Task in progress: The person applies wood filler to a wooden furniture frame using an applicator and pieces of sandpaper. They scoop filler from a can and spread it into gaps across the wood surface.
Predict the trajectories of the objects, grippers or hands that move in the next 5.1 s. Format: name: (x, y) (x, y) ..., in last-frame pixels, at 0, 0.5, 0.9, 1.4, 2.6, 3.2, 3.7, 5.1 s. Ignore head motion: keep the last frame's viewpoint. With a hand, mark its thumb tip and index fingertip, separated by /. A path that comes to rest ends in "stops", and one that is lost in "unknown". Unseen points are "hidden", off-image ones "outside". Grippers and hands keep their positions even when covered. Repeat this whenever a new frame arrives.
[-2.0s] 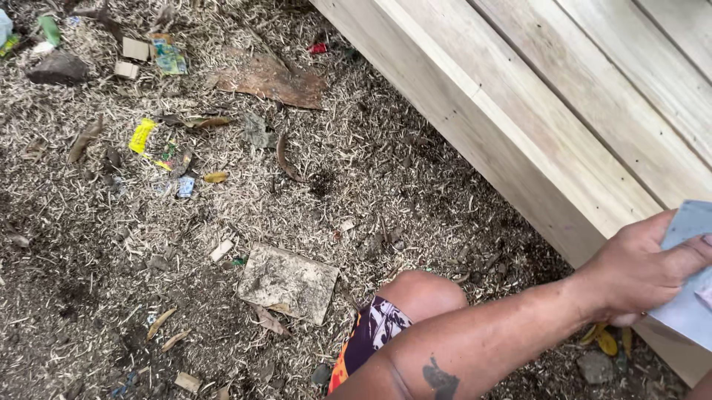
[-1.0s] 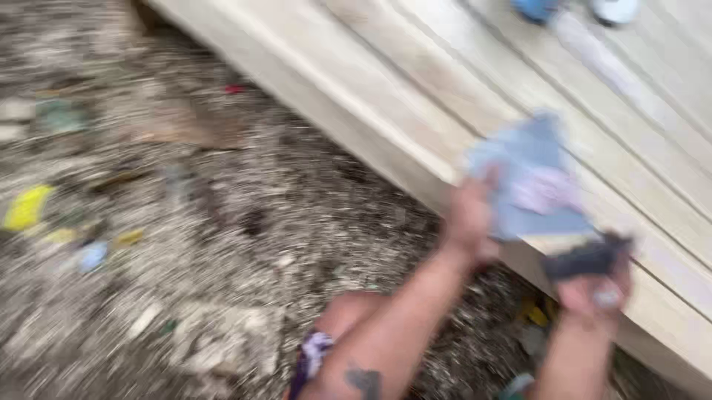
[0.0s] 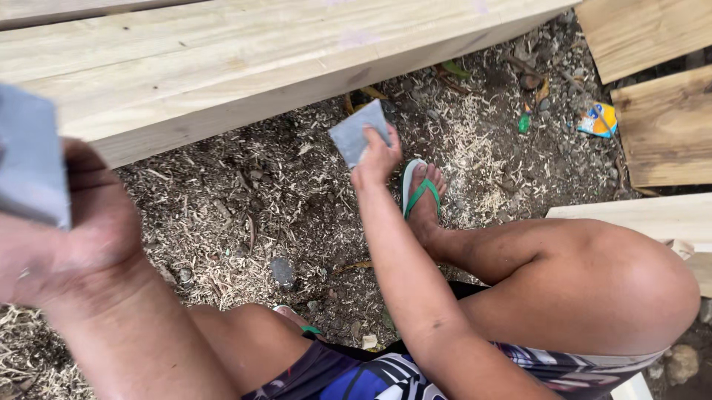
large grey metal plate with pink filler: (28, 156) (53, 185) (69, 203) (70, 184) (87, 153) (61, 139) outside outside
small grey metal scraper: (360, 133) (351, 112) (347, 108) (344, 113) (339, 108) (339, 109) (195, 150) outside
left hand: outside/(10, 137) (35, 206)/(75, 165) (36, 192)/(77, 157) (39, 194)/(80, 161) (43, 160)/(87, 137) outside/(28, 128) outside outside
right hand: (367, 129)/(381, 120) (351, 105)/(359, 98) (346, 103)/(351, 96) (343, 109)/(349, 101) (340, 110)/(346, 97) (330, 118)/(343, 97) (191, 166)/(164, 141) outside

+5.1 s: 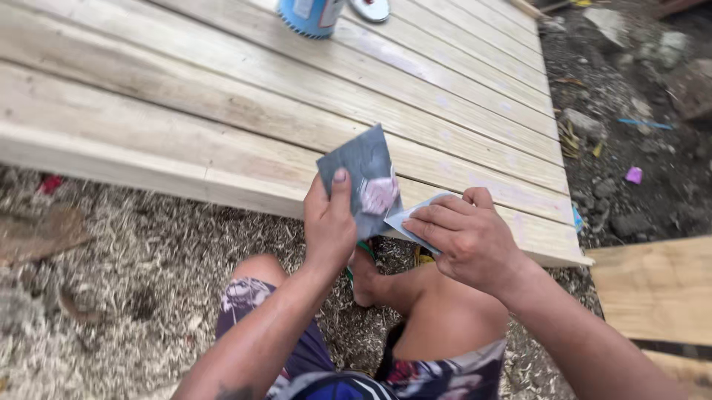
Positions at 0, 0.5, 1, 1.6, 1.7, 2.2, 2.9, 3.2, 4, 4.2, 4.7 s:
large grey metal plate with pink filler: (360, 181) (224, 166) (217, 157) (216, 159) (218, 155) (222, 160) (219, 164) (220, 164) (217, 157) (222, 157) (221, 144)
small grey metal scraper: (421, 221) (382, 107) (360, 83) (365, 93) (360, 100) (362, 105) (361, 79) (372, 92) (362, 93) (376, 121) (344, 151)
left hand: (341, 177)/(353, 171) (199, 153)/(212, 154) (194, 150)/(203, 147) (193, 149)/(203, 147) (195, 150)/(206, 146) (200, 156)/(208, 152) (195, 161)/(205, 157) (195, 161)/(203, 157) (197, 153)/(205, 147) (200, 154)/(209, 150) (202, 146)/(212, 143)
right hand: (438, 242)/(405, 222) (381, 106)/(378, 101) (369, 90)/(362, 84) (372, 94)/(364, 94) (370, 101)/(360, 96) (372, 110)/(362, 109) (373, 88)/(362, 83) (380, 96)/(365, 96) (380, 95)/(362, 97) (377, 121)/(362, 122) (355, 161)/(342, 146)

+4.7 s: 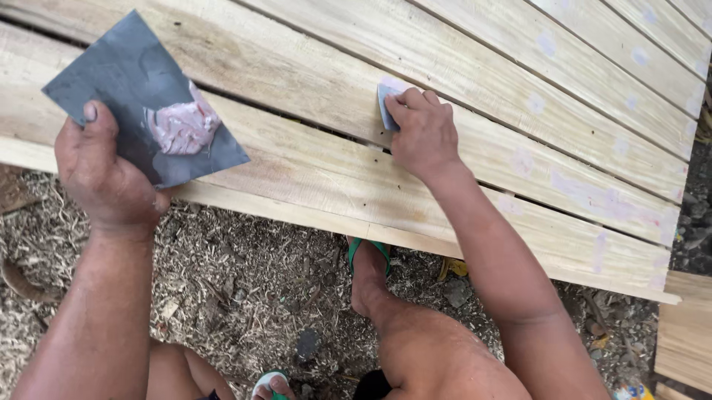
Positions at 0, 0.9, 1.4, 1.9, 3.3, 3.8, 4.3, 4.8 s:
large grey metal plate with pink filler: (145, 102) (155, 114) (161, 110) (191, 135) (177, 127) (175, 133) (184, 130) (181, 143)
small grey metal scraper: (388, 108) (412, 162) (414, 159) (417, 155) (393, 154) (394, 145) (397, 149) (403, 149)
left hand: (91, 115)/(128, 95) (99, 115)/(135, 91) (105, 113)/(147, 100) (149, 138)/(155, 101) (144, 144)/(151, 125) (139, 139)/(146, 119) (146, 140)/(157, 119) (150, 147)/(162, 131)
right hand: (403, 129)/(387, 97) (432, 161)/(403, 155) (462, 136)/(438, 118) (423, 167)/(420, 138) (396, 163)/(401, 144) (395, 150)/(405, 135) (394, 151)/(398, 135) (411, 150)/(421, 145)

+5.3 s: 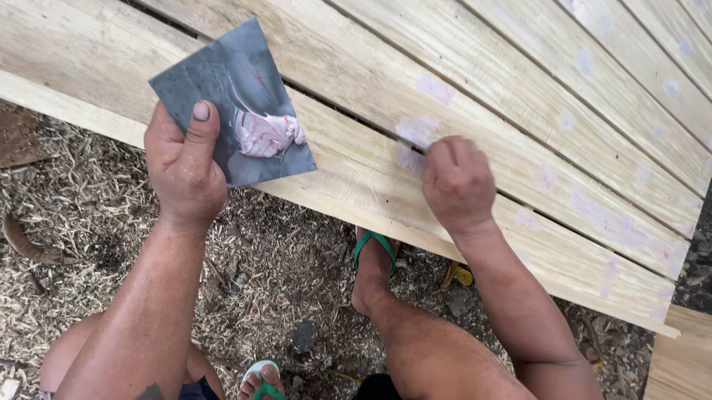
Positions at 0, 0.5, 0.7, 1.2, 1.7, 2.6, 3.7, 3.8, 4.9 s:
large grey metal plate with pink filler: (235, 106) (243, 111) (239, 110) (238, 116) (236, 111) (236, 122) (448, 245) (416, 245) (10, 92)
small grey metal scraper: (425, 181) (409, 210) (414, 187) (429, 142) (436, 165) (412, 157) (512, 226) (492, 222) (190, 174)
left hand: (201, 106)/(214, 95) (210, 106)/(220, 94) (210, 117)/(220, 95) (202, 115)/(212, 91) (202, 115)/(214, 105) (204, 129)/(215, 103) (410, 238)/(426, 213) (376, 237)/(391, 211) outside
right hand: (434, 156)/(435, 156) (408, 208)/(417, 193) (411, 188)/(422, 171) (425, 147)/(439, 139) (449, 174)/(453, 176) (429, 166)/(428, 171) (504, 195)/(441, 140) (440, 196)/(425, 140) (207, 180)/(184, 189)

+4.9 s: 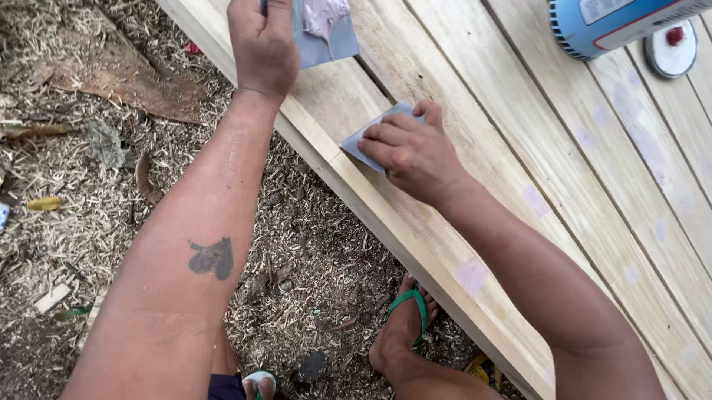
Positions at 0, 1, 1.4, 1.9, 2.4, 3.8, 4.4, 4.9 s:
large grey metal plate with pink filler: (317, 20) (273, 8) (274, 4) (289, 12) (329, 64) (307, 92) hidden hidden
small grey metal scraper: (376, 139) (373, 111) (375, 117) (408, 142) (473, 183) (421, 217) (382, 159) (453, 237)
left hand: outside/(284, 20) outside outside outside/(275, 5) (299, 47)/(310, 33) (286, 72)/(295, 75) unknown
right hand: (382, 150)/(364, 145) (375, 121)/(370, 111) (374, 129)/(362, 112) (420, 147)/(398, 142) (462, 185)/(448, 172) (416, 235)/(406, 229) (404, 160)/(380, 159) (466, 262)/(436, 249)

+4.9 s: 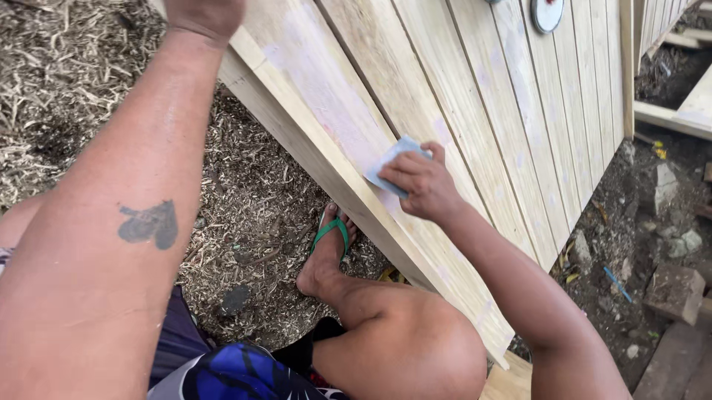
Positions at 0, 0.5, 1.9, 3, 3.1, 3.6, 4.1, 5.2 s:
large grey metal plate with pink filler: hidden outside (634, 137) (507, 192) (508, 181) outside outside outside
small grey metal scraper: (397, 166) (455, 243) (634, 322) (512, 235) (504, 229) (552, 289) outside (495, 17)
right hand: (406, 189)/(382, 175) (459, 258)/(439, 249) (601, 317)/(660, 317) outside (586, 142)/(634, 52) unknown

